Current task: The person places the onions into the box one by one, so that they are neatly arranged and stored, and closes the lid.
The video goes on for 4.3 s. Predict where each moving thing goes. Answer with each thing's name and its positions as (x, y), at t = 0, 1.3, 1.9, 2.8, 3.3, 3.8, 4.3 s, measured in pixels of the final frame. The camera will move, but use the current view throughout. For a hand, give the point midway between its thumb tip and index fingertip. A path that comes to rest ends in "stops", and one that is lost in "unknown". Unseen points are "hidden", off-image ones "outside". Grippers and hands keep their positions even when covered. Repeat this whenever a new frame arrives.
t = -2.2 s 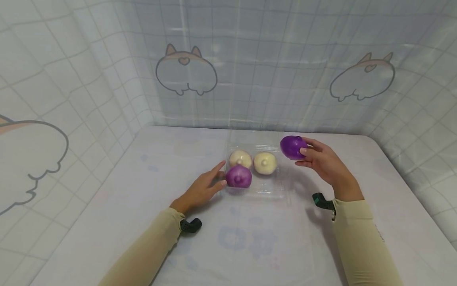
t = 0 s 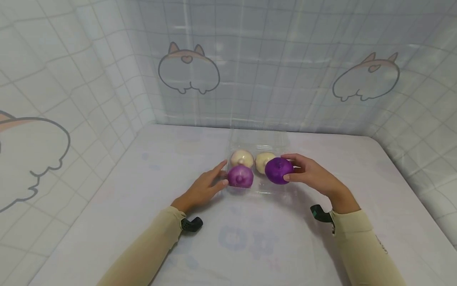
dark purple onion: (279, 171) (274, 176) (273, 176) stops
right hand: (277, 169) (270, 175) stops

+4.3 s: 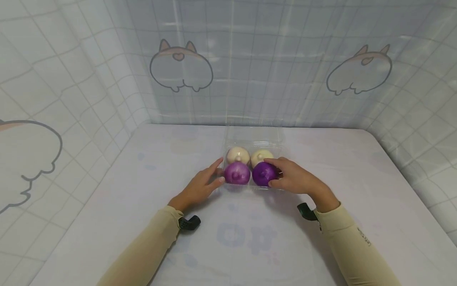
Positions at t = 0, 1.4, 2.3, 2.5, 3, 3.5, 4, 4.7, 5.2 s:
right hand: (261, 172) (260, 168) (260, 172) (259, 173) (260, 174) (261, 173) (263, 171) (273, 158) (281, 155)

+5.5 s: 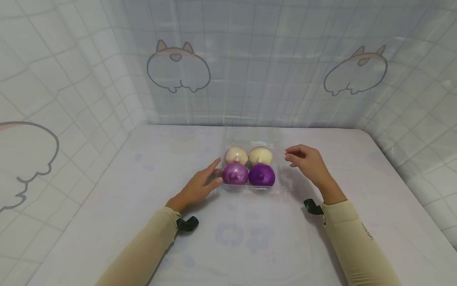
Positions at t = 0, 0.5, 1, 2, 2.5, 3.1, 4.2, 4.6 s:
right hand: (281, 154) (284, 151) (284, 149) (280, 144) (276, 143) stops

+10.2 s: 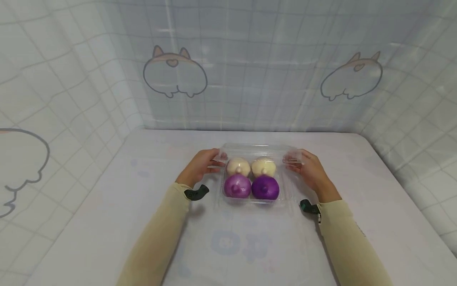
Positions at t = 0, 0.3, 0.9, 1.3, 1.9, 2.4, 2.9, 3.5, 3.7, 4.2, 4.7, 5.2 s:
left hand: (217, 155) (216, 154) (216, 156) (215, 159) (214, 162) (215, 165) (214, 172) (215, 183) (215, 186) stops
right hand: (285, 155) (287, 153) (287, 156) (286, 159) (285, 160) (285, 160) (285, 160) (286, 159) (285, 159) (286, 159) (289, 161) (293, 172)

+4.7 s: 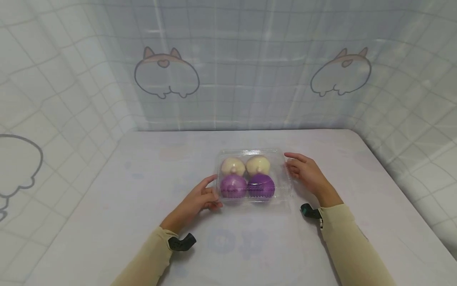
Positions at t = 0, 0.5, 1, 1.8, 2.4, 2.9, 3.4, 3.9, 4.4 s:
right hand: (281, 157) (285, 169) (285, 175) (285, 176) (284, 178) (284, 181) stops

